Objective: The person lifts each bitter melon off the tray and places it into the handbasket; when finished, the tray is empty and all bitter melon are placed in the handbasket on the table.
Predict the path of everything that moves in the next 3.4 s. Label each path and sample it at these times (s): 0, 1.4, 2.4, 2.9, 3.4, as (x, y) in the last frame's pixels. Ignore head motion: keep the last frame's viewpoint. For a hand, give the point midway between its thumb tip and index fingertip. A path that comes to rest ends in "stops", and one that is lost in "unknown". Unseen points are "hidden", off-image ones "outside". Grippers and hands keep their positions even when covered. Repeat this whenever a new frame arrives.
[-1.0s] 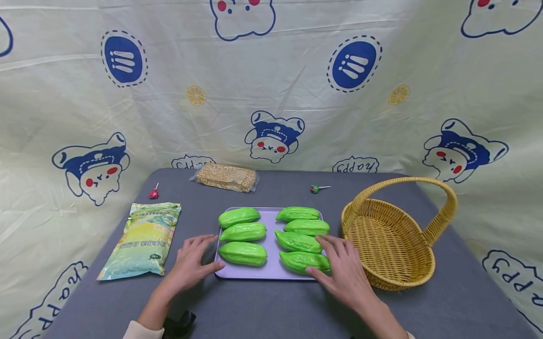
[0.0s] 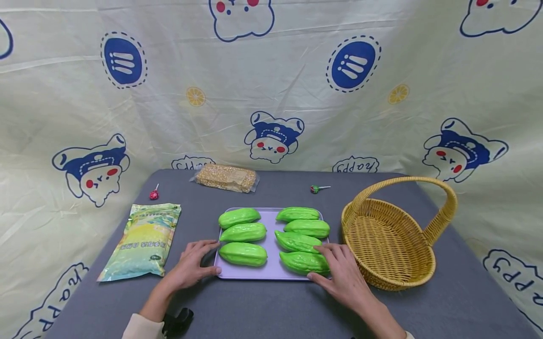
green bitter melon: (304, 263) (303, 263) (314, 258) (336, 253) (363, 250)
right hand: (320, 259) (319, 263) (331, 259) (354, 255) (379, 252)

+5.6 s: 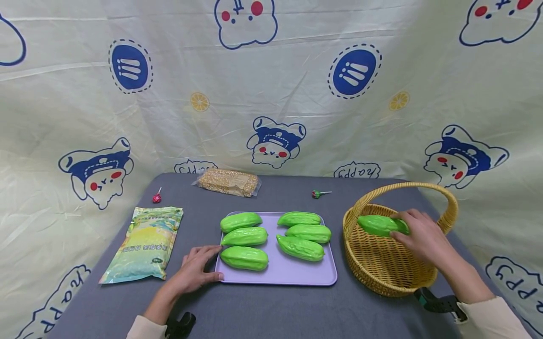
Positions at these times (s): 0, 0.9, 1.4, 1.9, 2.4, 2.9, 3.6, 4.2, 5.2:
right hand: (398, 224) (387, 223) (387, 225) (387, 225) (386, 225) (384, 225) stops

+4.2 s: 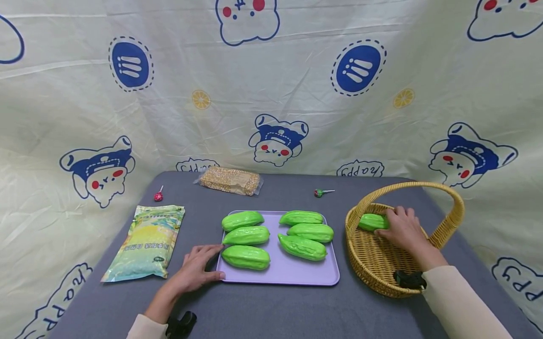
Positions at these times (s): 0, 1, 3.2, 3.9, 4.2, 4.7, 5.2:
right hand: (387, 221) (385, 221) (385, 220) (388, 216) (388, 212) (384, 218) (372, 232)

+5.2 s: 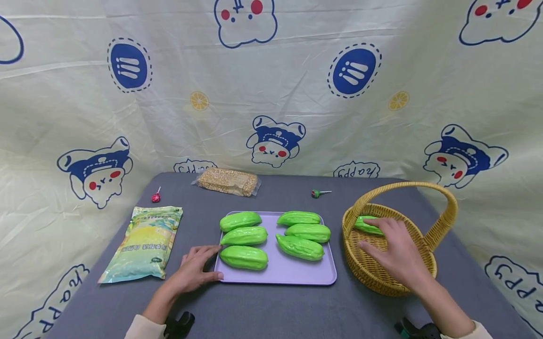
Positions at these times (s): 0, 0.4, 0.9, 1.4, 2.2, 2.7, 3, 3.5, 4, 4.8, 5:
green bitter melon: (300, 248) (300, 248) (300, 248) (300, 248) (299, 247) (299, 247) (299, 246) (302, 246) (313, 246) (353, 248) (361, 250)
right hand: (368, 232) (349, 243) (325, 252) (314, 251) (310, 248) (310, 248) (311, 247) (316, 247) (328, 248) (366, 249) (375, 251)

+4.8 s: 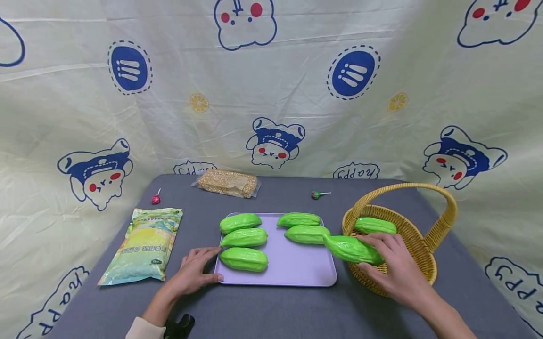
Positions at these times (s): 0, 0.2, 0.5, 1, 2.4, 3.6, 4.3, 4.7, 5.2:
green bitter melon: (353, 250) (361, 251) (373, 252) (386, 251) (382, 237) stops
right hand: (366, 251) (375, 253) (385, 253) (398, 250) (394, 235) stops

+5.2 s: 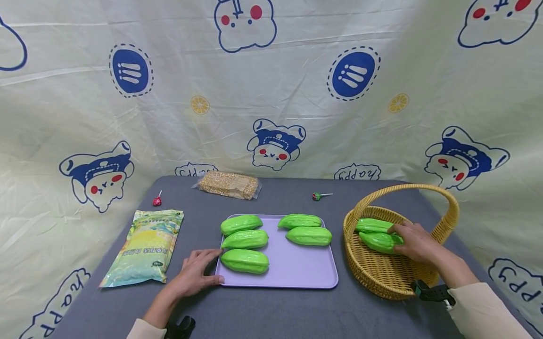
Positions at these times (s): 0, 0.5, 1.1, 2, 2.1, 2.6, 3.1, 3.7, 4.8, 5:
right hand: (396, 240) (394, 240) (392, 240) (393, 241) (392, 241) (392, 238) (391, 234) (383, 239) (353, 249) (342, 249)

